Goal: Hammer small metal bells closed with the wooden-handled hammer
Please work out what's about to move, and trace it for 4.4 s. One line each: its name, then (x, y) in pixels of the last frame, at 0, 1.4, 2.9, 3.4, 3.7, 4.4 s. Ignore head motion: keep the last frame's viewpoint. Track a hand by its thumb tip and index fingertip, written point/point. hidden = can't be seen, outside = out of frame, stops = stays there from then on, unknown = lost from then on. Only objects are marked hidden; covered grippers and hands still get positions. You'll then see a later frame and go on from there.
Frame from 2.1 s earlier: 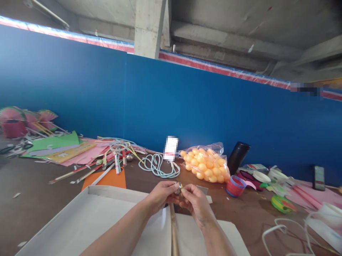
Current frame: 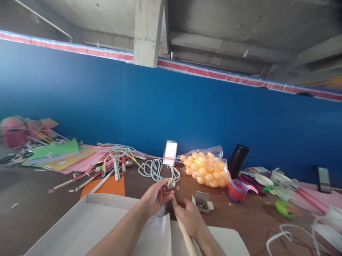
wooden-handled hammer: (182, 225) (181, 197) (180, 197) (176, 199) (175, 199) (179, 196)
small shiny metal bell: (171, 183) (162, 175) (159, 175) (160, 176) (159, 177) (159, 173)
left hand: (168, 179)/(174, 181) (160, 175)/(161, 172) (159, 173)/(159, 171) (159, 174)/(160, 172) (158, 174)/(159, 172) (157, 173)/(157, 169)
right hand: (175, 202)/(173, 206) (181, 197)/(180, 183) (179, 199)/(178, 187) (177, 201)/(176, 188) (176, 202)/(174, 188) (179, 200)/(179, 186)

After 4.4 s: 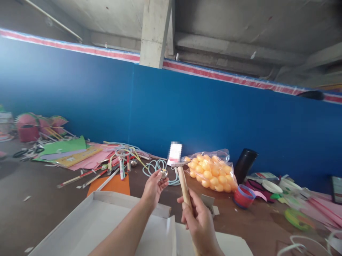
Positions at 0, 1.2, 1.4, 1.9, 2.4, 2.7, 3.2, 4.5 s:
wooden-handled hammer: (187, 199) (180, 203) (180, 202) (179, 203) (181, 200) stops
right hand: (185, 202)/(185, 188) (181, 207)/(178, 190) (180, 208)/(178, 190) (181, 208)/(176, 191) (181, 206)/(178, 190) (181, 206)/(177, 191) (182, 204)/(180, 190) (182, 205)/(180, 190)

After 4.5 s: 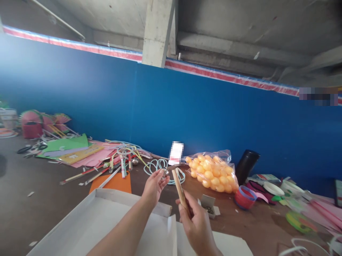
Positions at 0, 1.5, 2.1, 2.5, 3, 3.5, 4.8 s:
wooden-handled hammer: (182, 200) (182, 201) (192, 209) (191, 226) (182, 232) stops
small shiny metal bell: (165, 173) (163, 174) (163, 172) (163, 175) (166, 177) (171, 179) (185, 194)
left hand: (163, 171)/(163, 171) (160, 171)/(164, 173) (161, 173)/(163, 168) (160, 174)/(165, 168) (163, 175)/(168, 170) (168, 177)/(172, 173) (183, 188)/(188, 188)
right hand: (182, 205)/(181, 189) (181, 204)/(179, 191) (187, 199)/(184, 189) (180, 206)/(173, 209) (200, 196)/(196, 200) (186, 211)/(185, 211) (196, 190)/(193, 191)

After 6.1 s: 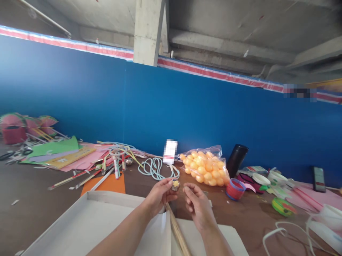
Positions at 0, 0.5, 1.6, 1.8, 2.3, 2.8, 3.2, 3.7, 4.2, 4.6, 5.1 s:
wooden-handled hammer: (175, 225) (175, 225) (175, 225) (175, 225) (175, 225) (175, 225) (175, 225) (175, 225) (173, 220) (173, 217) (183, 207)
small shiny metal bell: (175, 186) (177, 186) (177, 187) (177, 186) (177, 186) (177, 186) (177, 186) (177, 187) (169, 179) (167, 178) (164, 175)
left hand: (173, 182)/(177, 179) (175, 183)/(178, 180) (176, 184)/(178, 182) (176, 184)/(178, 182) (177, 185)/(178, 182) (177, 186)/(178, 182) (178, 186)/(178, 182) (178, 187)/(178, 182) (166, 175)/(170, 177) (168, 177)/(169, 178) (162, 174)/(163, 174)
right hand: (187, 187)/(186, 186) (182, 190)/(181, 189) (183, 189)/(182, 190) (183, 189)/(182, 190) (183, 189)/(182, 190) (183, 189)/(183, 190) (182, 189)/(182, 194) (181, 189)/(182, 193) (174, 210)/(177, 209) (174, 218)/(173, 214) (181, 206)/(179, 206)

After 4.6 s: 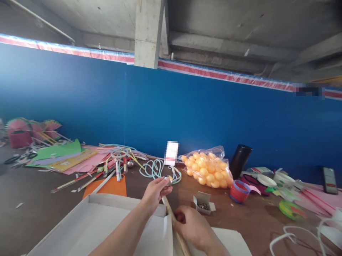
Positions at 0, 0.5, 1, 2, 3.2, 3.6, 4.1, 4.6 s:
wooden-handled hammer: (174, 221) (185, 210) (179, 199) (184, 199) (178, 202) (177, 200) stops
small shiny metal bell: (168, 181) (165, 178) (160, 176) stops
left hand: (169, 179)/(171, 180) (163, 176)/(164, 177) (159, 173)/(159, 173) stops
right hand: (176, 221)/(175, 217) (183, 209)/(181, 209) (177, 198)/(175, 191) (181, 197)/(178, 188) (176, 200)/(173, 191) stops

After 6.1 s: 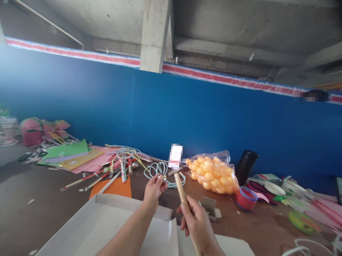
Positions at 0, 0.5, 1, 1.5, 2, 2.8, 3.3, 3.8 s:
wooden-handled hammer: (184, 203) (182, 204) (182, 205) (190, 205) (188, 213) (183, 224) stops
small shiny metal bell: (163, 178) (162, 179) (163, 179) (165, 178) (164, 178) (167, 179) (168, 182) (170, 183)
left hand: (162, 176)/(162, 175) (162, 176)/(162, 175) (162, 175)/(162, 174) (161, 174)/(164, 175) (162, 174)/(165, 173) (166, 176)/(169, 175) (168, 178)/(170, 177) (170, 179)/(171, 178)
right hand: (181, 203)/(178, 196) (181, 204)/(177, 198) (180, 205)/(177, 198) (187, 201)/(184, 196) (185, 209)/(181, 207) (197, 204)/(195, 205) (205, 207)/(204, 210) (206, 208)/(203, 211)

